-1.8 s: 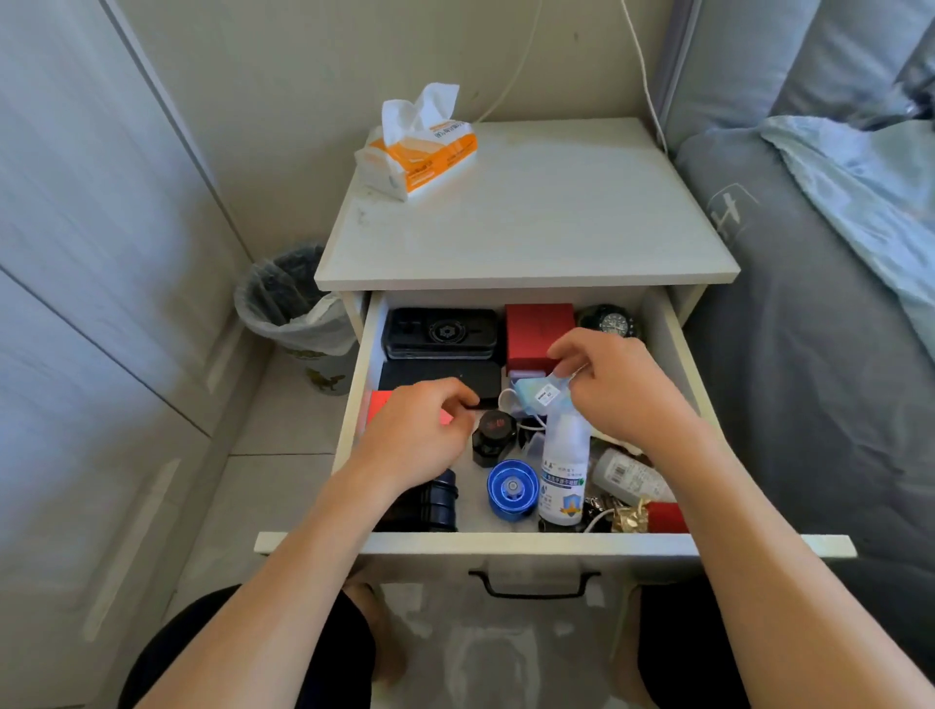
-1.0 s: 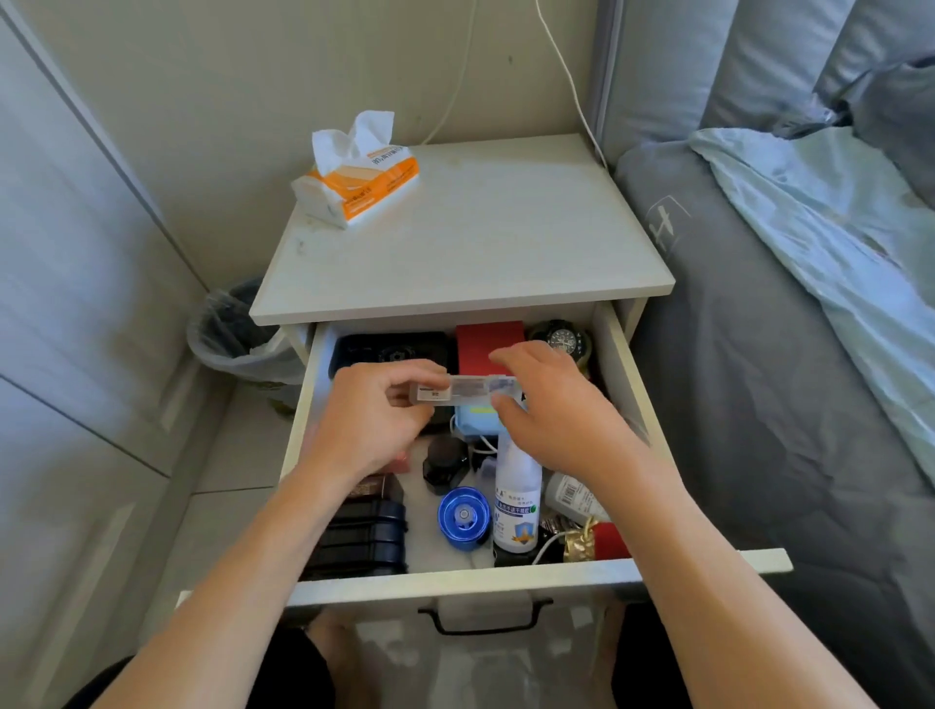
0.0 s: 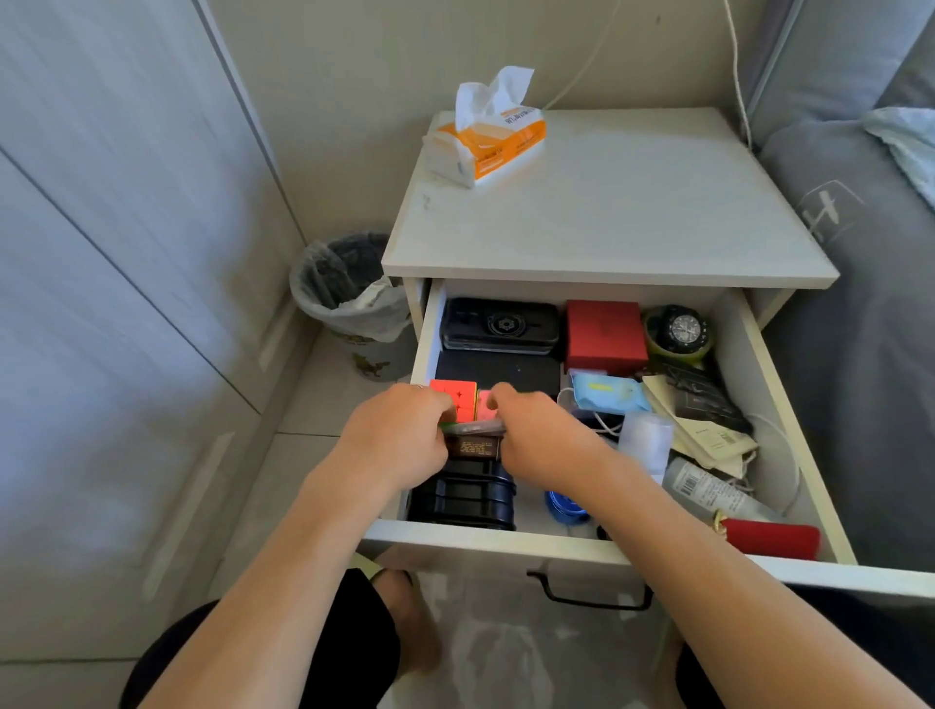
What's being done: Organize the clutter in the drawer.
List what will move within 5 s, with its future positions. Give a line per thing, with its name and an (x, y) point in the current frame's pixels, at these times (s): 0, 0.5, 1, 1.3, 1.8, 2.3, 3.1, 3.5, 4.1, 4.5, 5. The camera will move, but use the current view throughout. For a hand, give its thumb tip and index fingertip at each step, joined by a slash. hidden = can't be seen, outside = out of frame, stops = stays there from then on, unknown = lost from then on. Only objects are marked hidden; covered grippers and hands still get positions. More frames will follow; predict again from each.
light blue wipes packet: (609, 393) (609, 393) (601, 392) (610, 417) (614, 367) (525, 353) (486, 362) (473, 363) stops
black earbud case: hidden hidden hidden hidden hidden hidden hidden (583, 433) (600, 409) (622, 395) (562, 356)
coiled white cable: (587, 414) (587, 414) (587, 414) (587, 414) (587, 414) (587, 414) (587, 414) (587, 414) (591, 375) (604, 358) (607, 427)
left hand: (429, 423)/(444, 426) (446, 437)/(454, 433) (516, 412)/(544, 402) (572, 417)/(580, 379) (584, 377)/(601, 357) (477, 342)/(487, 326) (474, 339)/(488, 334) (567, 437)/(575, 409) (563, 441)/(565, 414) (608, 398)/(605, 404) (551, 352)/(545, 351)
right hand: (512, 436)/(494, 416) (513, 450)/(504, 440) (601, 429)/(600, 372) (630, 426)/(621, 407) (627, 371)/(636, 334) (543, 351)/(549, 350) (527, 359)/(538, 367) (596, 436)/(594, 431) (573, 429)/(606, 415) (587, 421)/(610, 402) (617, 412)/(625, 416)

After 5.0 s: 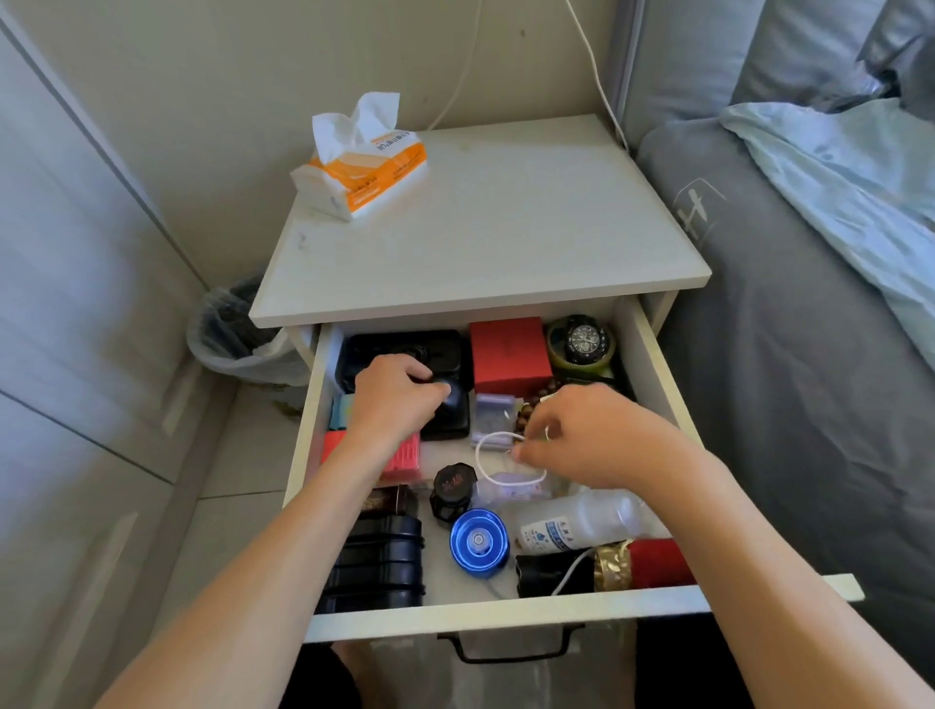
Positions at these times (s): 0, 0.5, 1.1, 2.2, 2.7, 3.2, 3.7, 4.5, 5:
brown bead bracelet: (529, 411) (529, 411) (523, 418) (517, 359) (519, 348) stops
coiled white cable: (510, 459) (511, 461) (511, 461) (511, 461) (511, 461) (511, 461) (524, 459) (497, 421) (505, 443)
bunch of flat sachets: (596, 430) (579, 443) (586, 438) (586, 438) (586, 438) (586, 438) (586, 431) (578, 433) (574, 400)
left hand: (447, 386)/(439, 386) (444, 401)/(454, 381) (452, 408)/(470, 378) (493, 337)/(491, 340) (509, 378)/(516, 357) (521, 366)/(520, 345) (544, 486)/(537, 438) (470, 404)/(482, 400) (478, 413)/(511, 408)
right hand: (509, 446)/(524, 446) (559, 399)/(545, 388) (542, 408)/(520, 397) (536, 356)/(542, 350) (557, 376)/(548, 342) (593, 366)/(571, 357) (594, 432)/(598, 393) (558, 482)/(573, 400) (566, 421)/(577, 376)

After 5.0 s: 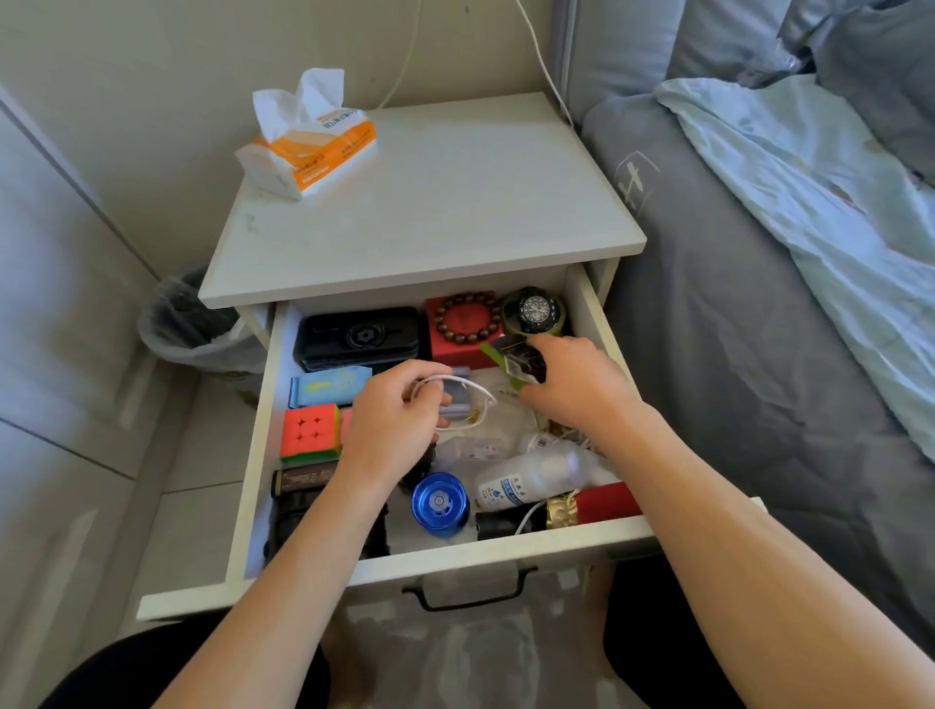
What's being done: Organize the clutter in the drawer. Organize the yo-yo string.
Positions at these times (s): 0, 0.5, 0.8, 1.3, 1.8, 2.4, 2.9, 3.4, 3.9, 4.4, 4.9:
coiled white cable: (453, 402) (493, 416) (518, 483) stops
bunch of flat sachets: (517, 360) (552, 386) stops
white spray bottle: (529, 477) (525, 476) (532, 435) (350, 430) (363, 467) (367, 487) (393, 492) (420, 502) (412, 508) stops
blue metal yo-yo with string: (440, 503) (440, 503) (440, 503) (440, 503) (440, 503) (443, 514) (465, 435) (457, 349) (400, 411) (277, 500) (305, 562)
round black gadget: (416, 469) (416, 469) (416, 469) (416, 469) (425, 464) hidden hidden (489, 441) stops
left hand: (431, 380)/(462, 372) (480, 400)/(497, 402) (525, 437)/(518, 378) (387, 403)/(377, 426) (400, 442)/(377, 442) (403, 460)/(371, 398) (426, 460)/(404, 417) (433, 464)/(415, 435) (415, 398)/(422, 385) (286, 485)/(284, 492) (319, 506)/(327, 463)
right hand: (518, 385)/(528, 344) (539, 487)/(549, 446) (537, 407)/(544, 373) (455, 401)/(450, 378) (421, 471)/(422, 446) (433, 509)/(410, 480) (474, 416)/(470, 418) (488, 348)/(466, 343) (430, 403)/(410, 394) (399, 472)/(382, 411) (316, 425)/(334, 468)

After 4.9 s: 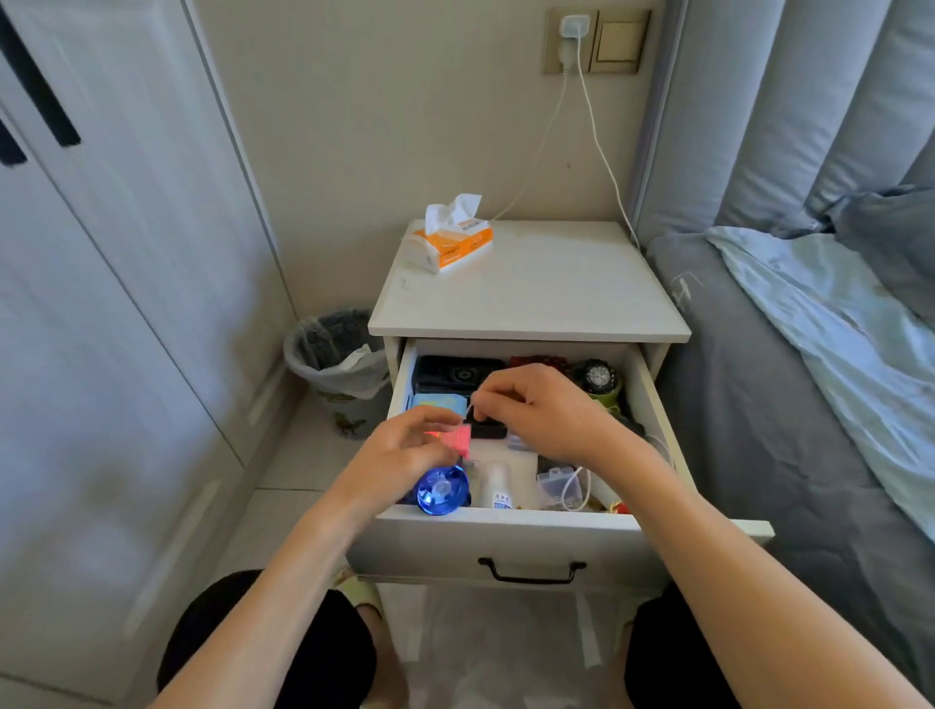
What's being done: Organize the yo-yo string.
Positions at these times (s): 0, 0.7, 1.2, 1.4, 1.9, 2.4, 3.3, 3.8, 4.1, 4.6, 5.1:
blue metal yo-yo with string: (441, 490) (490, 456) (388, 594) (411, 637) (422, 651) (330, 602) outside (507, 696) outside (490, 608) (461, 605)
left hand: (460, 451)/(468, 426) (507, 310)/(516, 321) (532, 240)/(542, 289) (495, 224)/(501, 230) (375, 125)/(413, 163) (362, 59)/(400, 104) (551, 428)/(572, 474) (534, 554)/(536, 587) (506, 552)/(515, 585) (509, 507)/(522, 533) (496, 474)/(508, 498)
right hand: (476, 395)/(480, 423) (517, 300)/(518, 330) (526, 241)/(531, 282) (542, 232)/(551, 271) (529, 166)/(539, 210) outside (612, 513)/(577, 460) (596, 526)/(579, 548) (590, 556)/(587, 581) (560, 513)/(553, 512) (603, 514)/(600, 521)

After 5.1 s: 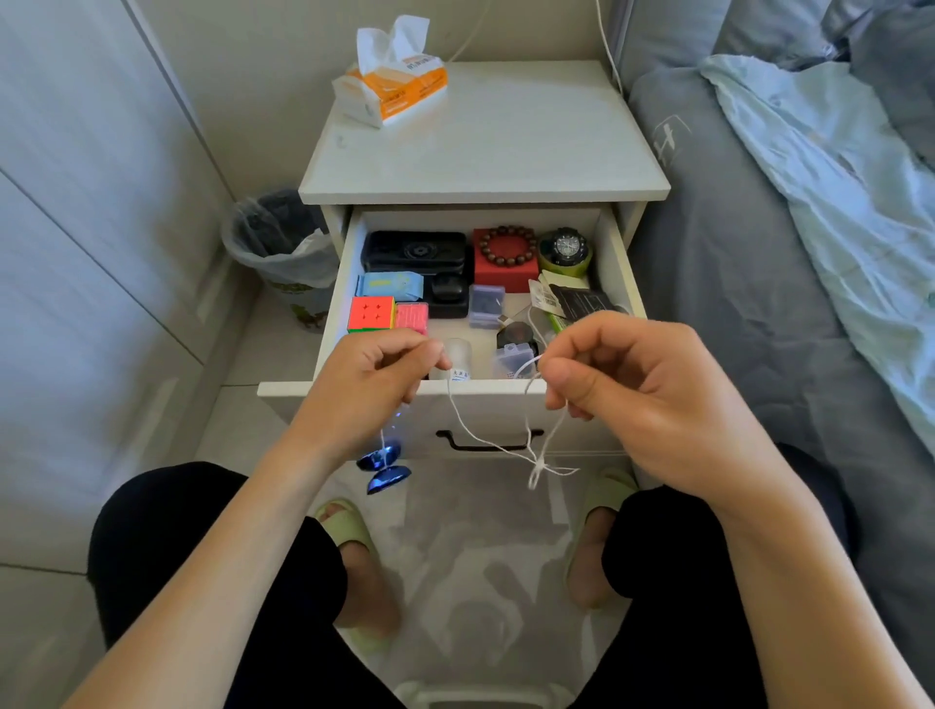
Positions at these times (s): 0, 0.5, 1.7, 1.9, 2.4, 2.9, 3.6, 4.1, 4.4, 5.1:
blue metal yo-yo with string: (383, 466) (422, 520) (393, 493) (402, 453) (408, 470) (429, 415) (456, 248) (445, 237) (465, 245) (453, 249)
left hand: (438, 341)/(451, 366) (467, 396)/(476, 430) (458, 408)/(463, 432) (422, 412)/(428, 439) (438, 405)/(451, 432) (448, 432)/(435, 389) (455, 272)/(451, 213) (444, 267)/(446, 212) (459, 265)/(459, 217) (455, 276)/(452, 226)
right hand: (544, 369)/(540, 376) (484, 413)/(467, 371) (469, 419)/(451, 418) (528, 370)/(513, 370) (439, 435)/(444, 435) (489, 381)/(486, 392) (491, 237)/(490, 258) (474, 235)/(474, 249) (481, 268)/(483, 279) (478, 293)/(476, 318)

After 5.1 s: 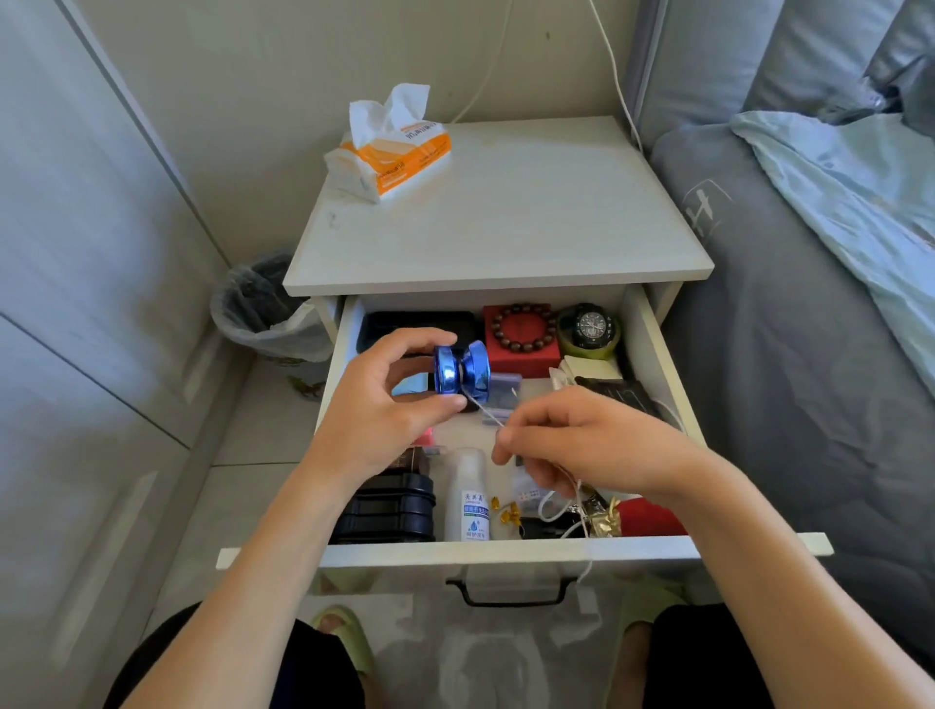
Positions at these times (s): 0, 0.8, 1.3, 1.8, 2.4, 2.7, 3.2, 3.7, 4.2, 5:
blue metal yo-yo with string: (462, 371) (485, 409) (484, 424) (478, 426) (468, 402) (483, 442) (455, 390) (463, 397) (478, 405) (492, 436)
left hand: (466, 401)/(460, 342) (476, 443)/(481, 381) (474, 453)/(481, 393) (467, 455)/(476, 396) (467, 435)/(465, 374) (475, 471)/(482, 409) (454, 414)/(446, 362) (460, 433)/(457, 372) (475, 442)/(472, 380) (488, 472)/(492, 410)
right hand: (495, 431)/(494, 462) (525, 405)/(520, 432) (507, 411)/(512, 434) (518, 400)/(510, 427) (492, 455)/(496, 482) (531, 372)/(530, 412) (488, 429)/(499, 478) (500, 434)/(495, 460) (499, 454)/(495, 481) (521, 385)/(512, 412)

